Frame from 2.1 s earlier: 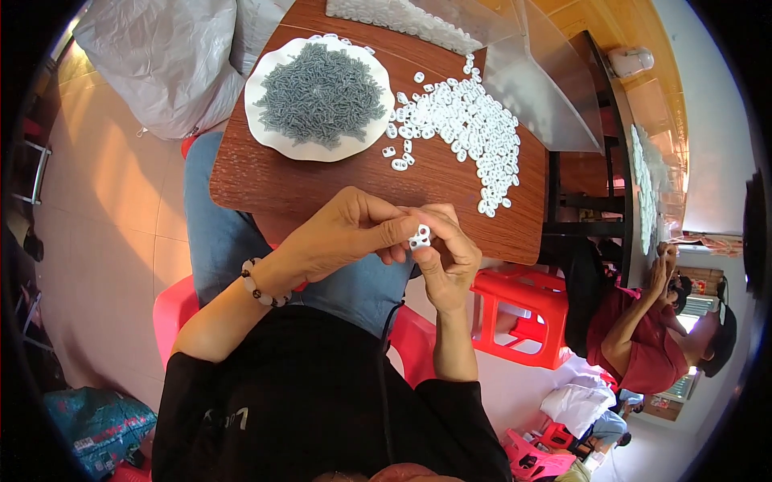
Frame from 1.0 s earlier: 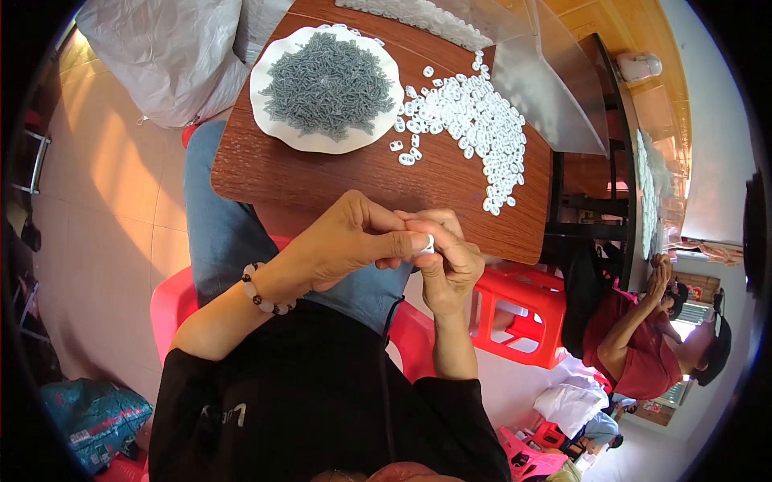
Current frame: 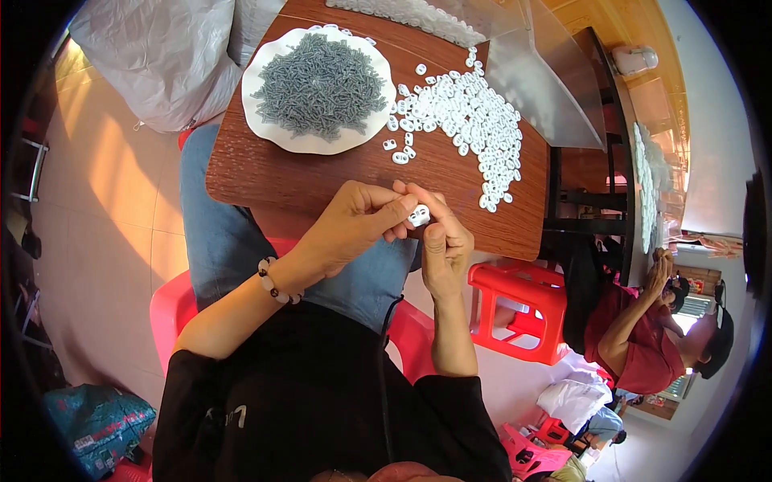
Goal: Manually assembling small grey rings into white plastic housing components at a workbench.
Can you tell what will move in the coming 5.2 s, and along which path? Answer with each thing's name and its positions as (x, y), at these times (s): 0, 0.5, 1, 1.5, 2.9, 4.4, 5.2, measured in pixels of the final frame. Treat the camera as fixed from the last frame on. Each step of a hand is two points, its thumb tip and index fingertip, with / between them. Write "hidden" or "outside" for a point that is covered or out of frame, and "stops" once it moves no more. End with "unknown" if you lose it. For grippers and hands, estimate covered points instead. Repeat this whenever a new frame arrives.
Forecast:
white plastic housing assembly: (419, 216) (429, 201) hidden hidden hidden hidden hidden
white oval plastic housing piece: (401, 158) (401, 158) (401, 158) (401, 157) (401, 188) (401, 189) (377, 186)
left hand: (410, 199)/(419, 222) (412, 190)/(417, 214) (396, 183)/(397, 206) (392, 185)/(392, 206) (388, 176)/(393, 200) (390, 181)/(398, 202) (379, 191)/(381, 179)
right hand: (435, 227)/(414, 187) (424, 209)/(430, 182) (585, 88)/(596, 87) (409, 165)/(410, 147) (404, 196)/(404, 177) (406, 195)/(402, 180) (416, 156)/(422, 150)

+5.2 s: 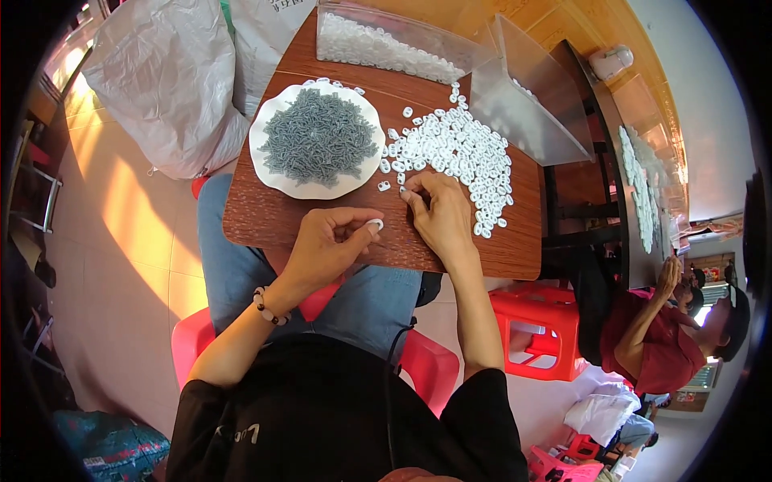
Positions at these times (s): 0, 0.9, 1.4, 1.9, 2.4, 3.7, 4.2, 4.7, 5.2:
white oval plastic housing piece: (375, 224) (292, 150) (297, 139) (302, 128) (299, 127) (315, 136) (317, 137) (312, 138) (310, 148)
white oval plastic housing piece: (403, 189) (430, 193) hidden hidden hidden hidden hidden (356, 150) (356, 152)
left hand: (377, 228)/(380, 218) (309, 152)/(305, 149) (309, 149)/(306, 149) (318, 134)/(313, 135) (326, 125)/(323, 138) (333, 133)/(326, 133) (334, 135)/(327, 135) (331, 131)/(319, 143) (333, 138)/(323, 158)
right hand: (411, 194)/(416, 188) (429, 196)/(430, 191) (428, 207)/(431, 208) (420, 203)/(421, 202) (398, 180)/(391, 175) (347, 149)/(339, 147) (348, 145)/(342, 148) (342, 152)/(343, 151) (344, 157)/(346, 151)

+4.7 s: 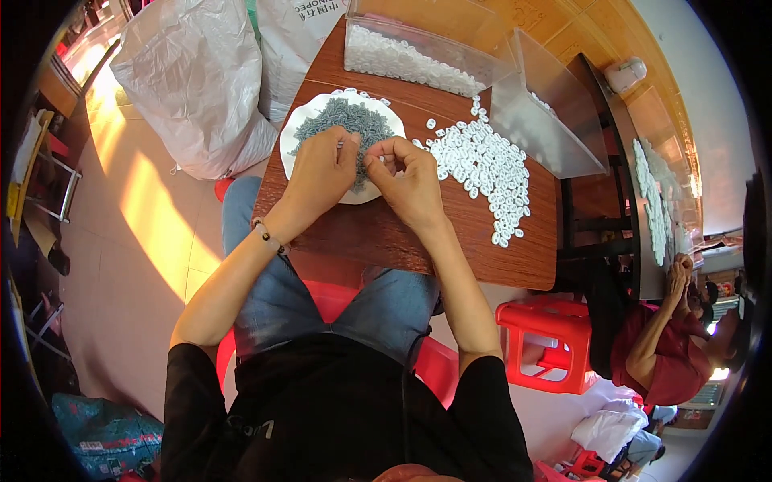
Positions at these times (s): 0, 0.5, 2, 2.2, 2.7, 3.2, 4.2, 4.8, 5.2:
white oval plastic housing piece: (340, 145) (337, 154) (383, 237) stops
white oval plastic housing piece: (381, 158) (382, 160) (425, 244) (426, 241) (423, 246) (423, 249) (417, 250) (416, 251) (419, 246)
small grey spring: (363, 151) (361, 154) (414, 242) (413, 242) (414, 245) (415, 249) hidden hidden hidden
left hand: (358, 139)/(346, 150) (360, 146)/(350, 164) (407, 235)/(406, 246) (408, 238)/(407, 246) (410, 240)/(406, 248) (410, 244)/(408, 251) (410, 246)/(404, 251) (410, 248)/(403, 252) (406, 236)/(409, 246)
right hand: (369, 159)/(369, 158) (371, 164)/(372, 158) (421, 248)/(422, 241) (424, 245)/(422, 244) (426, 248)/(423, 248) (426, 255)/(425, 260) (418, 254)/(419, 261) (417, 256)/(418, 261) (421, 250)/(420, 256)

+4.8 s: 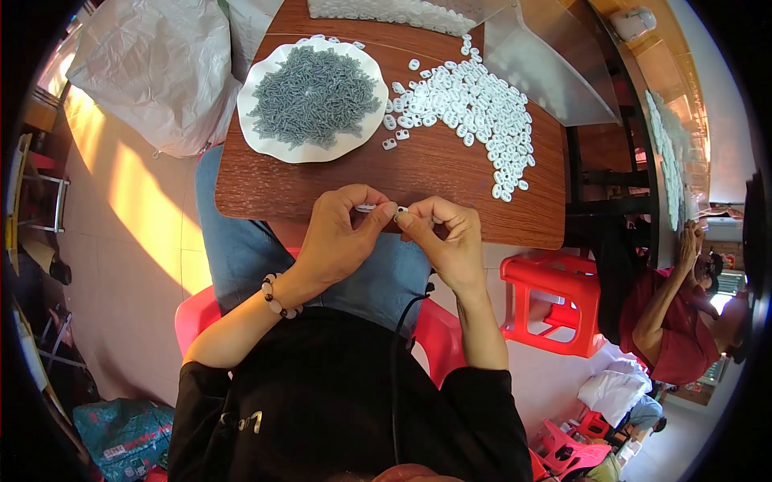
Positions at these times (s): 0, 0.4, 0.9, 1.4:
white oval plastic housing piece: (364, 207) (363, 202) (379, 192) (395, 203)
white oval plastic housing piece: (402, 211) (405, 204) (415, 201) (422, 201)
left hand: (394, 207)/(388, 212) (387, 193)/(394, 205) (380, 195)/(391, 181) (389, 204)/(400, 192)
right hand: (403, 216)/(405, 222) (408, 209)/(407, 216) (416, 205)/(413, 211) (427, 207)/(420, 204)

